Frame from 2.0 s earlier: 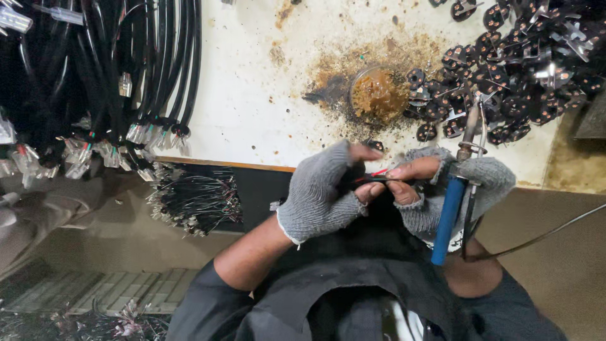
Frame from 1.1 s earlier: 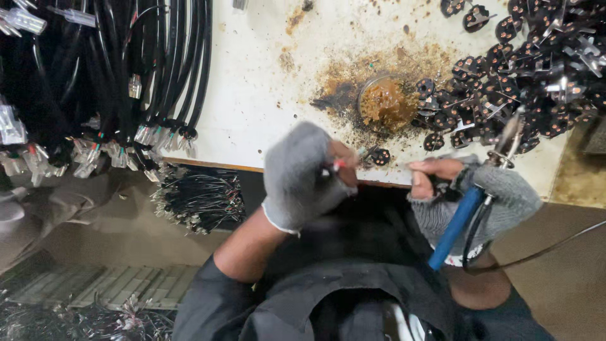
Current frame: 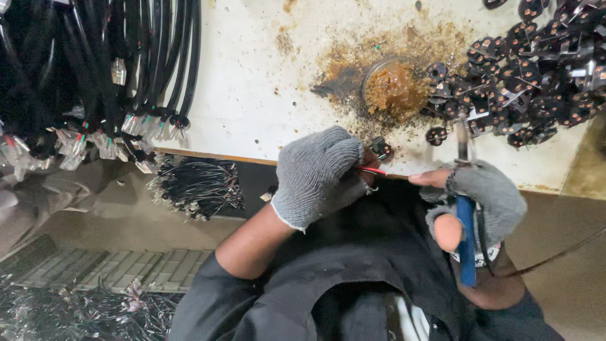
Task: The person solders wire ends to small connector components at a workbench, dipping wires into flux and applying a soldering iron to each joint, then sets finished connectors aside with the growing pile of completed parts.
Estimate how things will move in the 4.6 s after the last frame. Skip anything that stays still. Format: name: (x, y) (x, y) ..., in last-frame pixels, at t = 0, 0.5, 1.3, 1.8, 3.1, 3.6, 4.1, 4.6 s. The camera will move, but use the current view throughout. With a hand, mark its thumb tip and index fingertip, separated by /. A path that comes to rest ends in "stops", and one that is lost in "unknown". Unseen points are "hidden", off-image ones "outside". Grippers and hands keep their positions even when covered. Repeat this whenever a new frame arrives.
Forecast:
blue-handled soldering iron: (464, 199) (467, 181) (453, 195) (423, 210) (426, 219) (419, 214) (430, 211) (446, 179)
black cable with red and green wires: (356, 170) (364, 178) stops
right hand: (426, 220)/(427, 181) (415, 187)/(432, 184) (418, 218)/(420, 185) (401, 219)/(409, 198) (404, 219)/(407, 204) (399, 211)/(406, 196) (402, 204)/(413, 192) (394, 168)/(404, 163)

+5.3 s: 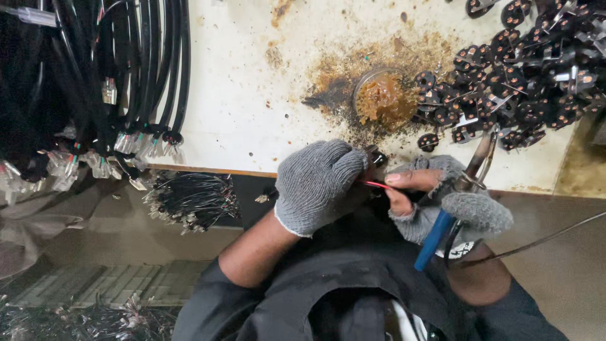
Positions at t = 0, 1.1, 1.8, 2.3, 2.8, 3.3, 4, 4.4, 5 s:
blue-handled soldering iron: (457, 199) (442, 196) (454, 197) (464, 180) (440, 187) (439, 181) (414, 189) (408, 184) (414, 191)
black cable with red and green wires: (365, 183) (358, 189) (361, 189) (318, 159) (325, 113) (319, 119) (362, 216) (353, 177) (355, 174)
round black connector: (376, 158) (377, 160) (372, 147) (316, 102) (333, 65) (331, 67) (378, 187) (362, 160) (363, 160)
left hand: (367, 186)/(358, 171) (370, 195)/(361, 187) (371, 203)/(368, 189) (348, 160)/(330, 163) (350, 118)/(337, 113) (344, 118)/(332, 113) (366, 242)/(361, 226) (356, 179)/(351, 168) (356, 169)/(354, 164)
right hand: (394, 187)/(401, 180) (428, 185)/(399, 185) (387, 194)/(388, 187) (396, 173)/(406, 165) (394, 184)/(395, 172) (381, 169)/(393, 164) (383, 182)/(379, 172) (376, 166)/(384, 165) (368, 184)/(395, 179)

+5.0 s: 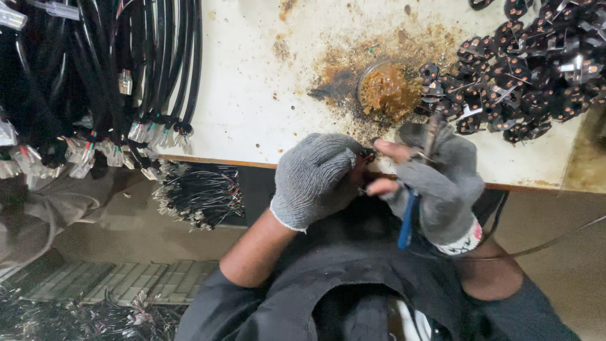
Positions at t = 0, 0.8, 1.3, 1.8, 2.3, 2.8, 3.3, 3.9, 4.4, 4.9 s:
blue-handled soldering iron: (419, 185) (452, 209) (416, 219) (410, 216) (407, 216) (420, 221) (487, 170) (458, 160) (440, 187) (435, 177)
black cable with red and green wires: (360, 169) (364, 167) (362, 168) (361, 166) (362, 167) (362, 168) (362, 162) (365, 161) (363, 162) (326, 173)
round black connector: (432, 125) (432, 125) (432, 125) (432, 125) (432, 125) (432, 125) (432, 125) (415, 142) (413, 145) (403, 136)
left hand: (361, 164)/(359, 158) (363, 177)/(360, 164) (362, 186)/(360, 166) (363, 168)/(361, 157) (363, 167)/(361, 158) (362, 170)/(359, 158) (363, 171)/(359, 161) (361, 174)/(362, 160) (366, 169)/(359, 162) (320, 186)/(320, 164)
right hand: (373, 178)/(400, 172) (422, 210)/(436, 195) (395, 209)/(401, 201) (393, 211)/(389, 200) (394, 218)/(386, 205) (401, 215)/(406, 203) (436, 130)/(445, 136) (426, 150)/(436, 143) (409, 185)/(404, 166) (392, 151)/(408, 157)

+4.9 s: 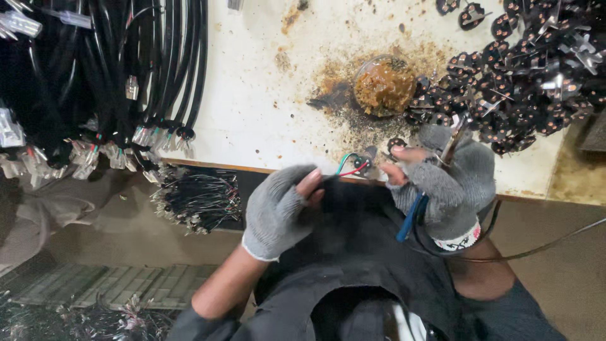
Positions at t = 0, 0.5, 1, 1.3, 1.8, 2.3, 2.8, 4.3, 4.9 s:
blue-handled soldering iron: (428, 185) (443, 182) (440, 192) (425, 223) (407, 218) (405, 215) (396, 216) (425, 168) (424, 170)
black cable with red and green wires: (324, 179) (339, 40) hidden hidden hidden hidden hidden hidden hidden
round black connector: (397, 146) (399, 143) (371, 175) (364, 161) (367, 165) (368, 157) (368, 159) (376, 169) (377, 164)
left hand: (317, 191)/(318, 170) (323, 111)/(302, 62) (365, 187)/(368, 172) (356, 175)/(365, 161) (360, 176)/(368, 158) (355, 172)/(367, 153) (360, 174)/(366, 158) (203, 80)/(164, 57) (207, 82)/(185, 79)
right hand: (387, 159)/(402, 166) (390, 159)/(419, 166) (385, 180)/(402, 180) (392, 215)/(403, 190) (386, 224)/(405, 214) (384, 221)/(395, 210) (390, 216)/(379, 210) (378, 162)/(403, 155) (373, 158)/(402, 154)

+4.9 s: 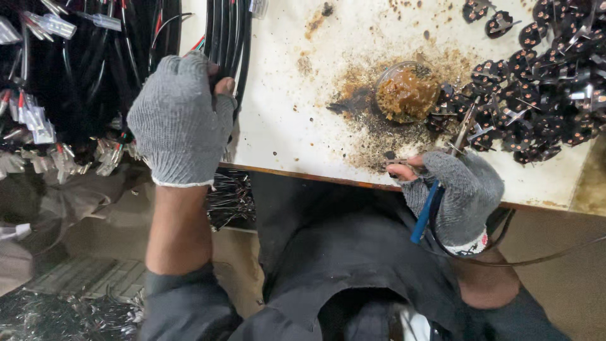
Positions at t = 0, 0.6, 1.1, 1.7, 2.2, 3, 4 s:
blue-handled soldering iron: (442, 178) (477, 193) (474, 196) (486, 196) (456, 200) (469, 196) (437, 195)
black cable with red and green wires: (212, 62) (354, 183) (387, 196) (381, 187) (377, 187) (374, 199) (352, 124)
left hand: (227, 84)/(207, 80) (323, 201)/(327, 190) (390, 216)/(388, 192) (367, 210)/(378, 194) (368, 213)/(366, 190) (392, 203)/(387, 195) (379, 123)/(360, 125)
right hand: (390, 163)/(420, 161) (415, 198)/(446, 178) (414, 197)/(406, 189) (417, 192)/(428, 187) (406, 200)/(409, 188) (406, 203)/(413, 192) (395, 187)/(410, 182)

